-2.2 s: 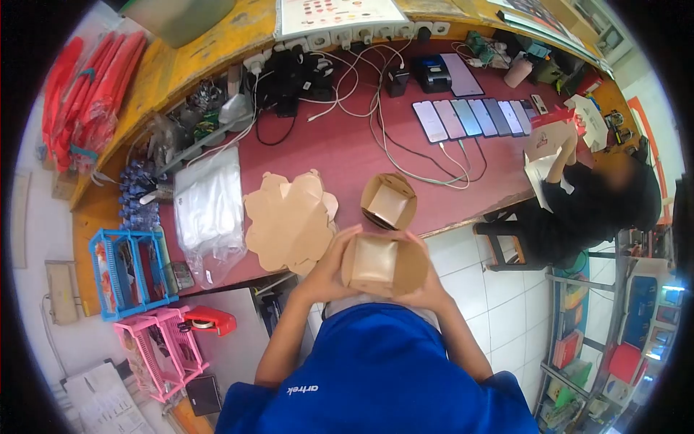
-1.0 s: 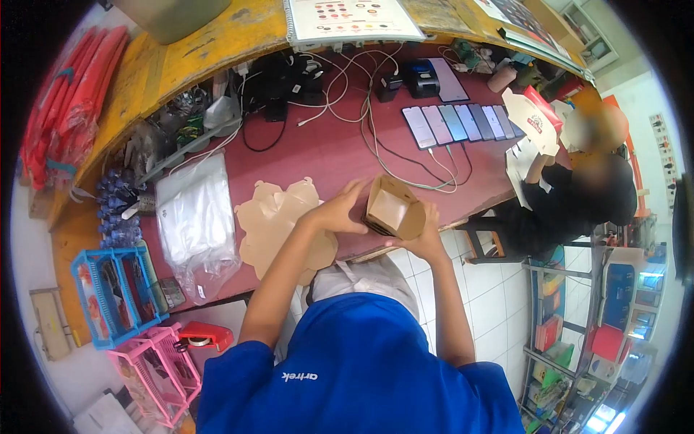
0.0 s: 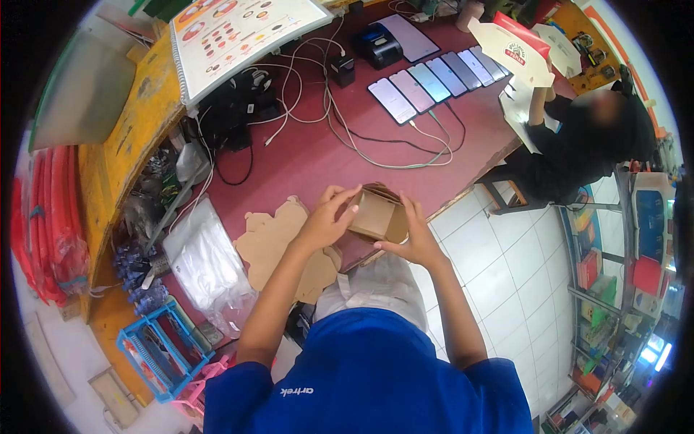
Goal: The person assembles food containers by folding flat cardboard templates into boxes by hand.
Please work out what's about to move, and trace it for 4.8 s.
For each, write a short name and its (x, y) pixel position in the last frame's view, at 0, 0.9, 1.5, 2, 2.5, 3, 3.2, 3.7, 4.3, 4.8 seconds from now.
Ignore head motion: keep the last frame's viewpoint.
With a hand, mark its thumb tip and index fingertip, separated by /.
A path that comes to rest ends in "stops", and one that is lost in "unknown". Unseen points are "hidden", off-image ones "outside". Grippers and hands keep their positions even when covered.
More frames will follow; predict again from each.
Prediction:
folded brown cardboard box: (377, 214) (376, 218) (373, 224) (364, 230) (366, 218) (363, 217) (363, 216) (366, 210) (359, 230) (359, 230)
left hand: (358, 215)/(359, 187) (356, 202)/(354, 197) (347, 212)/(346, 201) (363, 251)/(340, 223) (392, 248)/(335, 215) (385, 244)/(334, 211) (385, 247)/(336, 210) (378, 233)/(342, 207) (265, 286)/(246, 278) (287, 291)/(268, 283)
right hand: (378, 251)/(402, 191) (401, 218)/(405, 218) (399, 223)/(410, 215) (359, 262)/(362, 250) (363, 240)/(359, 233) (359, 237)/(353, 232) (357, 236)/(355, 232) (339, 239)/(355, 227) (321, 269)/(328, 260) (323, 254)/(325, 252)

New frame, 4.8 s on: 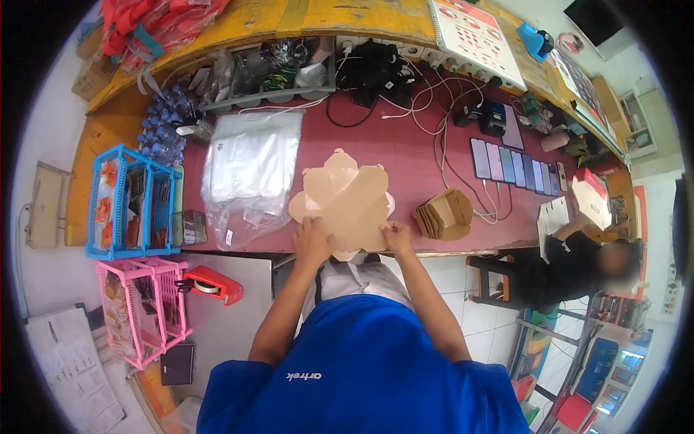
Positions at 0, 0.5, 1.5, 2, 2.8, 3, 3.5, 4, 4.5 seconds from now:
brown cardboard box template: (346, 206) (336, 176) (387, 179) (398, 182) (427, 155) (447, 145) (438, 185) (442, 180) (441, 193)
left hand: (330, 234)/(317, 215) (326, 200)/(322, 165) (382, 148)/(366, 82) (389, 147)/(389, 138) (435, 137)/(424, 86) (465, 191)/(463, 157) (443, 185)/(451, 182) (461, 173)/(467, 166) (488, 173)/(492, 149)
right hand: (378, 225)/(379, 225) (371, 233)/(379, 233) (458, 190)/(448, 175) (461, 226)/(455, 160) (470, 181)/(482, 165) (482, 166)/(487, 162) (480, 183)/(475, 184) (481, 179)/(488, 157) (492, 176)/(494, 172)

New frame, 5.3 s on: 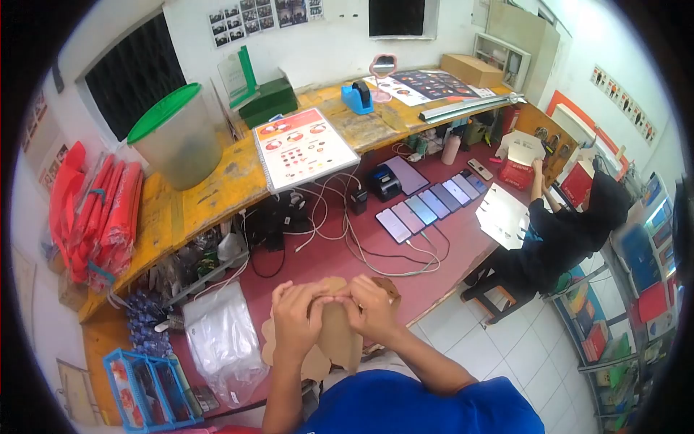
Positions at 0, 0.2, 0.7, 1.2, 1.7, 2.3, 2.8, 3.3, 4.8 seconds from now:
brown cardboard box template: (336, 323) (331, 338) (326, 360) (311, 357) (315, 327) (296, 304) (295, 309) (287, 318) (287, 324)
left hand: (324, 296)/(324, 294) (316, 312)/(321, 311) (311, 332)/(314, 332) (294, 334)/(298, 333) (280, 323)/(274, 311) (297, 314)/(297, 298) (299, 329)/(298, 309) (291, 342)/(290, 322) (300, 345)/(296, 330)
right hand: (339, 298)/(339, 294) (333, 313)/(332, 308) (328, 333)/(330, 331) (319, 330)/(318, 331) (335, 299)/(335, 297) (338, 327)/(324, 326) (325, 340)/(326, 333) (317, 342)/(321, 339) (321, 339)/(322, 333)

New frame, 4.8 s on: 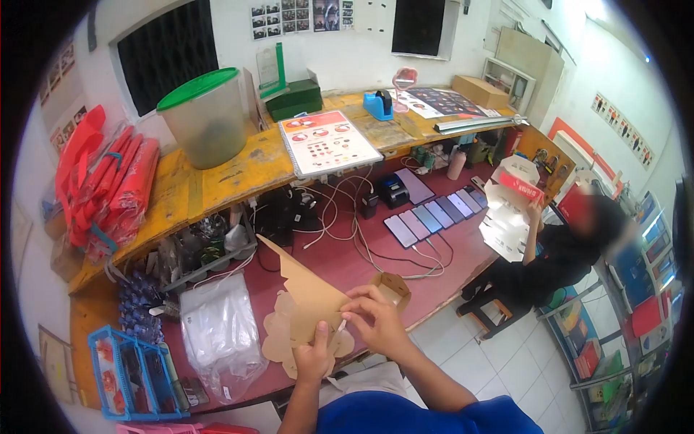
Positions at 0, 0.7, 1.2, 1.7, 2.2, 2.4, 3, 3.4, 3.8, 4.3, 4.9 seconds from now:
brown cardboard box template: (310, 301) (318, 299) (316, 302) (304, 312) (298, 326) (301, 325) (304, 324) (305, 323) (307, 327) (320, 327) (348, 303)
left hand: (321, 322)/(317, 309) (331, 319)/(331, 312) (333, 324)/(332, 314) (326, 335)/(316, 323) (312, 343)/(296, 332) (317, 343)/(299, 331) (320, 342)/(304, 330) (317, 341)/(301, 329) (316, 342)/(298, 328) (320, 340)/(305, 324) (351, 330)/(344, 311)
right hand: (345, 315)/(346, 309) (350, 307)/(350, 305) (343, 315)/(348, 305) (333, 324)/(341, 314) (381, 238)/(381, 241) (379, 239)/(378, 242) (371, 250)/(369, 254) (368, 252)/(364, 256) (367, 253)/(365, 257) (373, 255)/(368, 258) (377, 305)/(378, 289)

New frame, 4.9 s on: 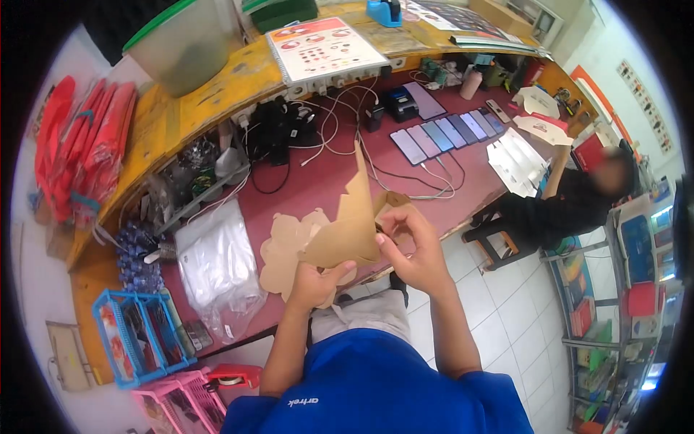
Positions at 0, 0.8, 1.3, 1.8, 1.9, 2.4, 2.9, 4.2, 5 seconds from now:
brown cardboard box template: (347, 231) (346, 248) (340, 236) (334, 230) (334, 236) (336, 261) (332, 245) (331, 248) (326, 240)
left hand: (351, 263)/(343, 239) (339, 250)/(337, 233) (338, 238)/(335, 227) (333, 238)/(322, 227) (327, 242)/(321, 232) (320, 233)/(321, 233) (309, 219)/(305, 209) (330, 248)/(331, 214) (327, 240)/(325, 212)
right hand: (382, 235)/(384, 215) (349, 221)/(347, 206) (347, 236)/(347, 211) (344, 236)/(345, 228) (338, 242)/(336, 236) (335, 237)/(334, 231) (349, 215)/(351, 213) (380, 233)/(357, 221) (369, 232)/(344, 220)

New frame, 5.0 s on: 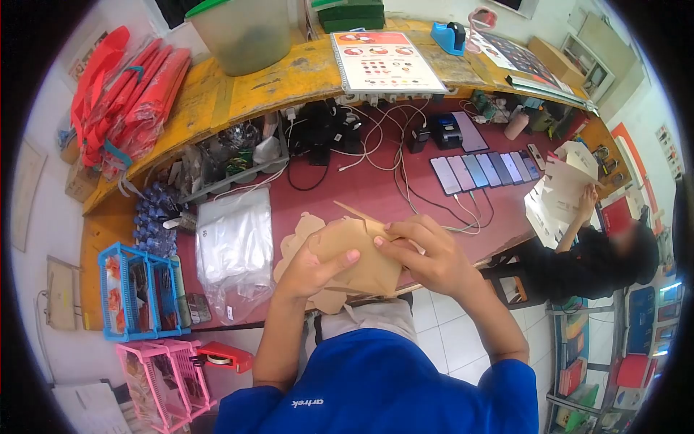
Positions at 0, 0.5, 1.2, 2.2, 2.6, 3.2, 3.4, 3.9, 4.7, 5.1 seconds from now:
brown cardboard box template: (357, 255) (356, 260) (340, 253) (336, 279) (350, 264) (349, 267) (356, 260) (356, 270) (351, 262) (355, 271)
left hand: (357, 255)/(361, 227) (360, 260)/(363, 245) (346, 272)/(347, 264) (334, 297)/(332, 277) (342, 285)/(340, 270) (356, 283)/(356, 258) (355, 284)/(356, 255) (357, 271)/(357, 253) (352, 268)/(348, 250) (359, 261)/(362, 247)
right hand: (399, 256)/(379, 241) (383, 254)/(382, 245) (363, 267)/(367, 260) (351, 285)/(347, 274) (353, 280)/(360, 254) (358, 271)/(367, 245) (362, 266)/(370, 245) (369, 255)/(373, 241) (365, 264)/(370, 252) (369, 263)/(370, 257)

